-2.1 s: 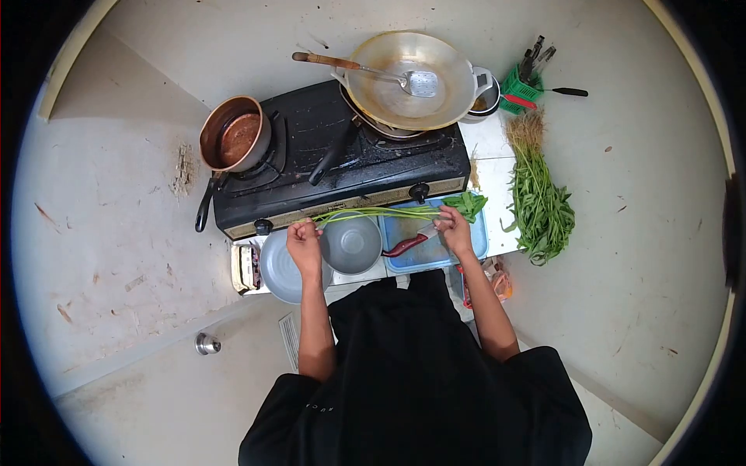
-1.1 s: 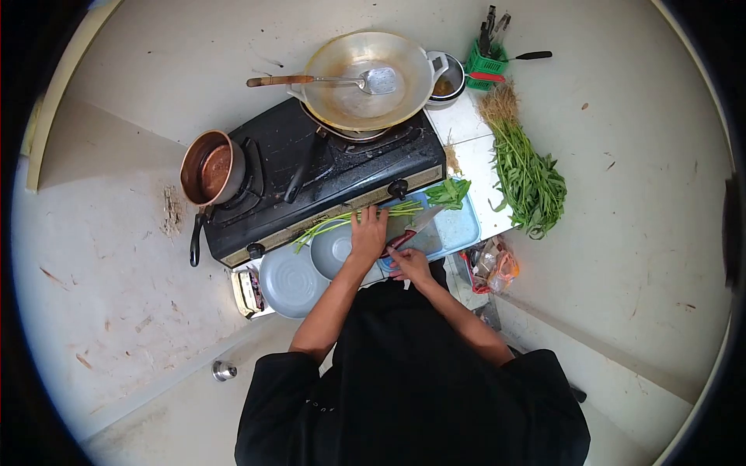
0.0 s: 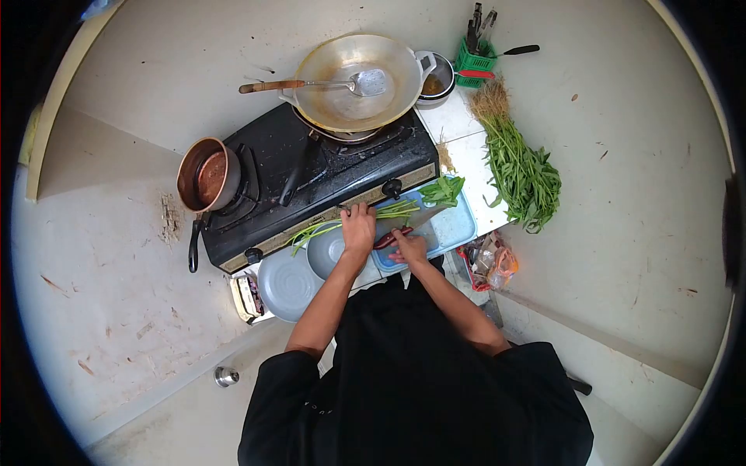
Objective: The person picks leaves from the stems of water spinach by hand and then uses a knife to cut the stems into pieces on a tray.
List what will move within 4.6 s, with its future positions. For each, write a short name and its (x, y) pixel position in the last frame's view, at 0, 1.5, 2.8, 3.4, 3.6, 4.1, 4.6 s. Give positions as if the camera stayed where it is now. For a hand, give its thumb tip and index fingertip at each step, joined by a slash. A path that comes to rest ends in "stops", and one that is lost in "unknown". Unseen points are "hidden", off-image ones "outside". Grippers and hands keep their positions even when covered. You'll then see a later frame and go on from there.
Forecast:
knife with dark red handle: (410, 227) (445, 245) (436, 254) (436, 261) (436, 263) (433, 260) (432, 254)
left hand: (371, 214)/(371, 211) (385, 209)/(387, 199) (413, 237)/(415, 232) stops
right hand: (392, 227)/(393, 242) (441, 250)/(435, 258) (443, 274)/(448, 270) (439, 282)/(446, 278) (439, 284)/(445, 278) (438, 278)/(443, 276) (436, 266)/(442, 266)

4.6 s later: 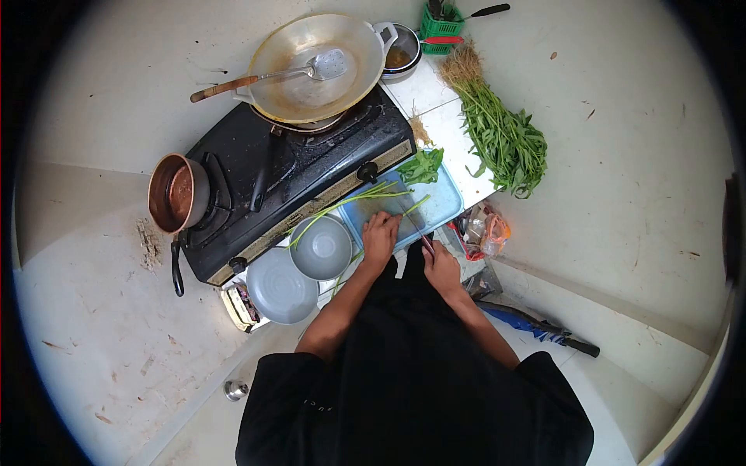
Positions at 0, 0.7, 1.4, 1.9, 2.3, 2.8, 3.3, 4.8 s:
single water spinach stem: (385, 227) (373, 238) (378, 232) (374, 233) (375, 231) (375, 233) (377, 234) (371, 237)
left hand: (396, 222)/(400, 215) (397, 220)/(399, 214) (397, 220)/(394, 200) (381, 227)/(381, 222) stops

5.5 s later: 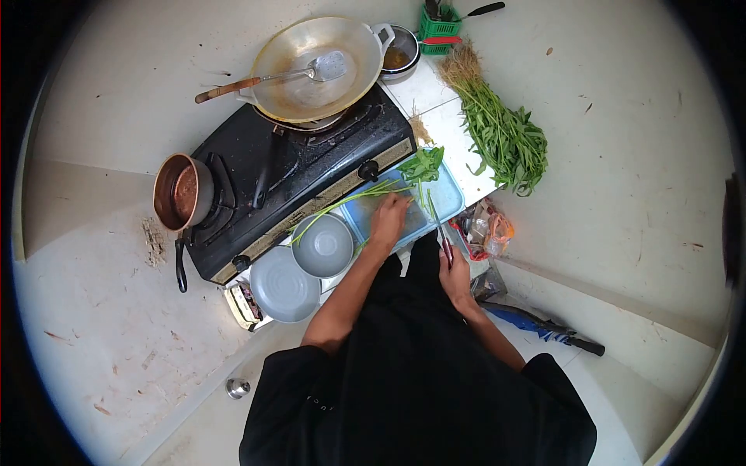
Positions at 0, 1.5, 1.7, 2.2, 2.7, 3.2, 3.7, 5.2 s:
knife with dark red handle: (441, 227) (419, 232) (417, 229) (418, 229) (416, 229) (433, 227) (431, 231) (415, 236)
left hand: (407, 203)/(409, 197) (378, 230)/(386, 218) (377, 231)/(385, 219) (377, 232)/(384, 220) (378, 232)/(385, 219) (380, 228)/(385, 216) (369, 210)/(377, 198) (387, 226)/(386, 221)
right hand: (443, 248)/(447, 249) (425, 247)/(430, 244) (423, 242)/(429, 241) (426, 243)/(430, 242) (425, 243)/(429, 240) (436, 243)/(440, 240) (434, 247)/(436, 242) (424, 255)/(428, 252)

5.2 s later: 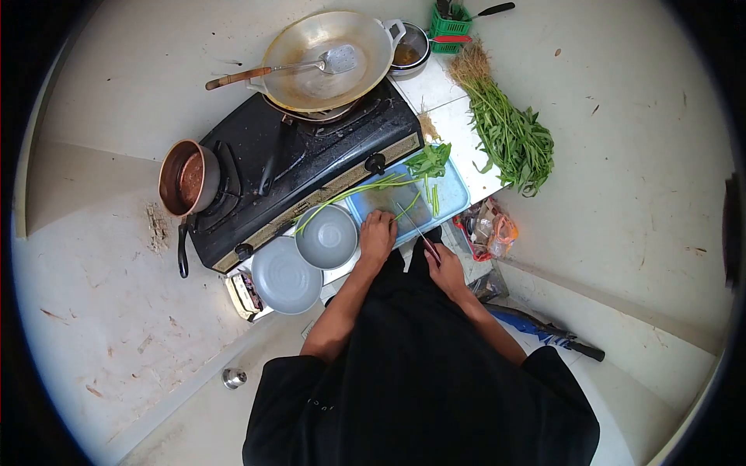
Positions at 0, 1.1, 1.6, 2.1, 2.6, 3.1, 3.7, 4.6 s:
knife with dark red handle: (420, 231) (416, 221) (439, 223) (451, 222) (445, 216) (441, 215) (442, 215) (436, 231)
single water spinach stem: (400, 214) (397, 213) (412, 199) hidden hidden hidden hidden hidden
single water spinach stem: hidden hidden hidden hidden hidden hidden (363, 187) (381, 227)
left hand: (392, 220)/(391, 215) (394, 218)/(393, 217) (411, 198)/(408, 193) (443, 200)/(442, 192) (372, 193)/(371, 186) (370, 194)/(370, 190) (374, 186)/(376, 178) (394, 217)/(392, 213)
right hand: (428, 250)/(432, 247) (422, 236)/(427, 235) (440, 241)/(442, 235) (449, 239)/(453, 233) (445, 233)/(448, 227) (441, 231)/(444, 224) (442, 230)/(445, 225) (440, 248)/(443, 239)

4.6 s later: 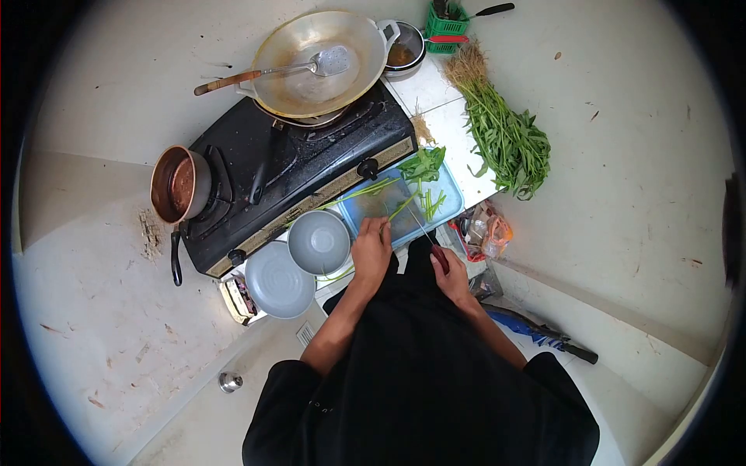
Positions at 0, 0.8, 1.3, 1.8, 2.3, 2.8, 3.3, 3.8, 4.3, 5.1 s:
knife with dark red handle: (429, 238) (418, 239) (418, 236) (417, 237) (417, 237) (416, 237) (415, 236) (422, 227) (426, 226) (415, 232)
single water spinach stem: (373, 234) (373, 236) (372, 235) (372, 235) (371, 237) (370, 239) (370, 239) (362, 246) (375, 227) (375, 220)
left hand: (386, 224)/(384, 220) (381, 233)/(380, 226) (381, 229)/(379, 224) (381, 229)/(384, 221) (381, 228)/(385, 221) (381, 228)/(385, 224) (381, 228)/(383, 224) (383, 227)/(384, 222) (403, 202)/(404, 194) (380, 220)/(384, 211)
right hand: (433, 255)/(436, 245) (433, 256)/(434, 247) (428, 252)/(431, 245) (427, 253)/(429, 246) (425, 253)/(428, 249) (426, 254)/(428, 252) (426, 252)/(429, 249) (423, 241)/(427, 241) (427, 239)/(431, 239) (423, 249)/(425, 246)

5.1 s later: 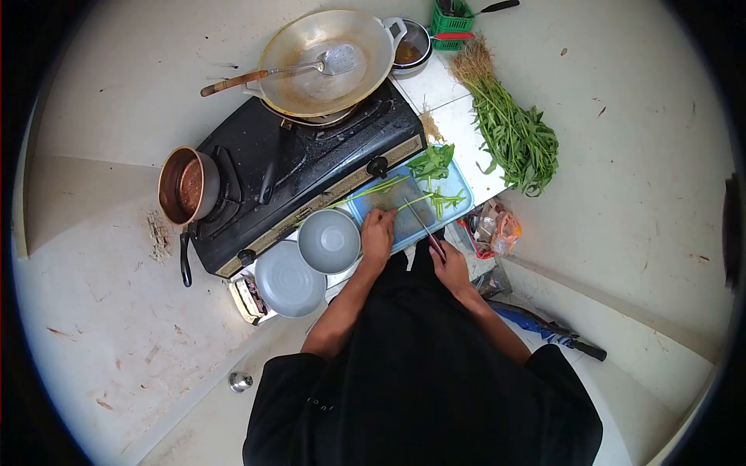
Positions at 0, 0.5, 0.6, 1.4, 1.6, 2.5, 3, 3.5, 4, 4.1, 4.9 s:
left hand: (390, 218)/(394, 209) (390, 219)/(396, 208) (390, 219)/(396, 208) (392, 218)/(396, 209) (392, 218)/(396, 208) (404, 208)/(403, 194) (391, 214)/(392, 209) stops
right hand: (433, 247)/(436, 243) (430, 250)/(434, 249) (429, 250)/(434, 249) (423, 241)/(426, 238) (420, 237)/(425, 235) (437, 243)/(441, 239) (436, 245)/(439, 242) (429, 250)/(431, 246) (428, 250)/(430, 245) (427, 250)/(430, 245) (434, 248)/(437, 246)

